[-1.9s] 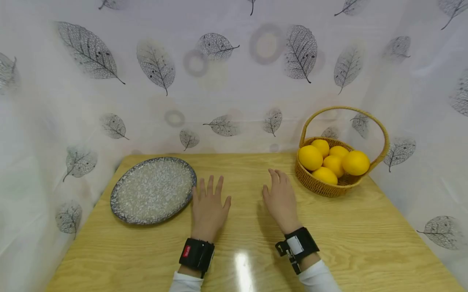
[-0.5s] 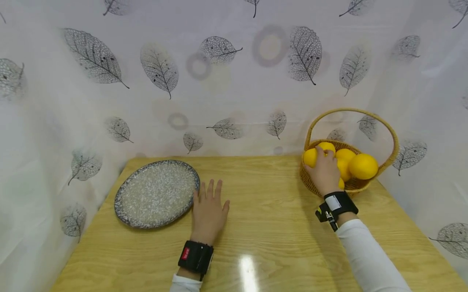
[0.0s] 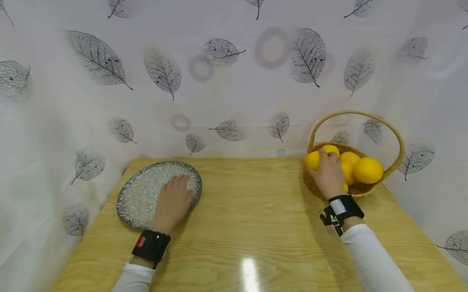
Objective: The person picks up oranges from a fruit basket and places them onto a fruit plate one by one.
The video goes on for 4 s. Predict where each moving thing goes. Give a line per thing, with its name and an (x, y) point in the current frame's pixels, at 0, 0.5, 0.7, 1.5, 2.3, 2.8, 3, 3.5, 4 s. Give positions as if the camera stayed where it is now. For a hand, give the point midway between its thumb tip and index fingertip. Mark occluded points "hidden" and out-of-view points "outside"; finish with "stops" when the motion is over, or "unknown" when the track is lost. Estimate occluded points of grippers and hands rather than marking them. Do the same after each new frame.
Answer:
speckled grey plate: (159, 195) (160, 196) (160, 196) (182, 199) (218, 211) (239, 217) (244, 220) stops
left hand: (188, 183) (123, 191) (122, 190) (146, 192) (181, 198) (202, 201) (207, 201) stops

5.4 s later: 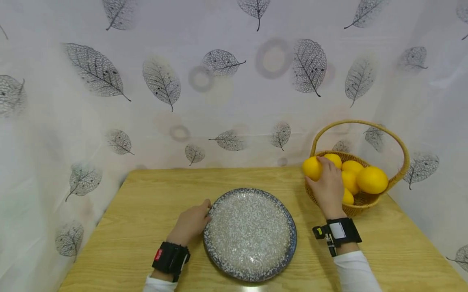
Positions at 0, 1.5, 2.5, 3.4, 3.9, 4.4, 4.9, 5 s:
orange: (314, 169) (257, 178) (239, 195) (236, 198) stops
right hand: (312, 168) (255, 178) (236, 196) stops

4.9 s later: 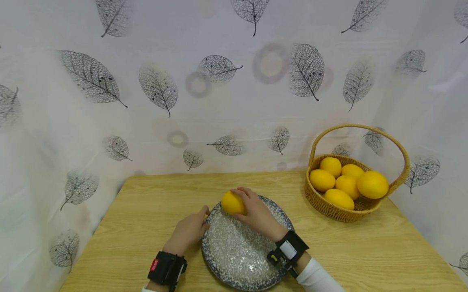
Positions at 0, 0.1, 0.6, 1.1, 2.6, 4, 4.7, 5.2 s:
right hand: (232, 203) (232, 204) (232, 203) (236, 198) (330, 164) (369, 180) (368, 178) (365, 175)

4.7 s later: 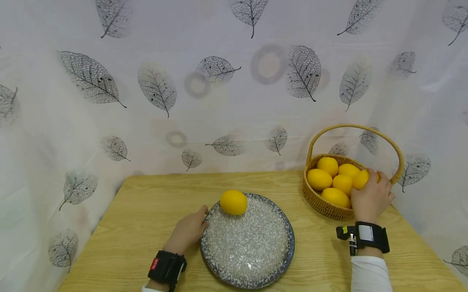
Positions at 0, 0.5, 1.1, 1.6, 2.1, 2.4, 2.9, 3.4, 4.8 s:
orange: (367, 182) (364, 179) (352, 174) (335, 170) (315, 170) (301, 174) (285, 183) (268, 196) (260, 205)
right hand: (364, 178) (362, 175) (352, 171) (336, 166) (313, 166) (300, 170) (282, 180) (264, 195) (256, 206)

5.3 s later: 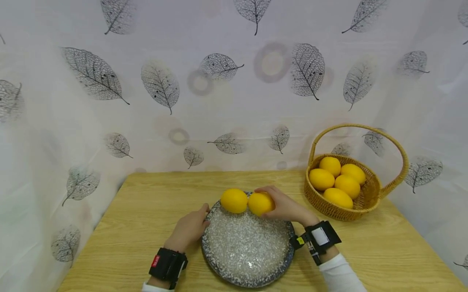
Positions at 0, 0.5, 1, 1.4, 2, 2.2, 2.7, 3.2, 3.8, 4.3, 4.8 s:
right hand: (258, 204) (258, 204) (256, 206) (255, 207) (256, 204) (257, 203) (267, 189) (313, 171) (339, 179) (335, 188) (328, 192)

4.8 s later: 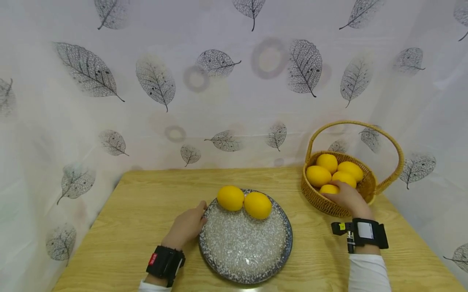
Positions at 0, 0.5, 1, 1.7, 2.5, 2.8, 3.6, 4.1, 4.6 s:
orange: (333, 194) (332, 193) (332, 193) (332, 185) (294, 172) (278, 175) (241, 194) (224, 213) (219, 222)
right hand: (325, 188) (324, 188) (324, 188) (326, 177) (288, 168) (272, 171) (233, 192) (216, 213) (211, 224)

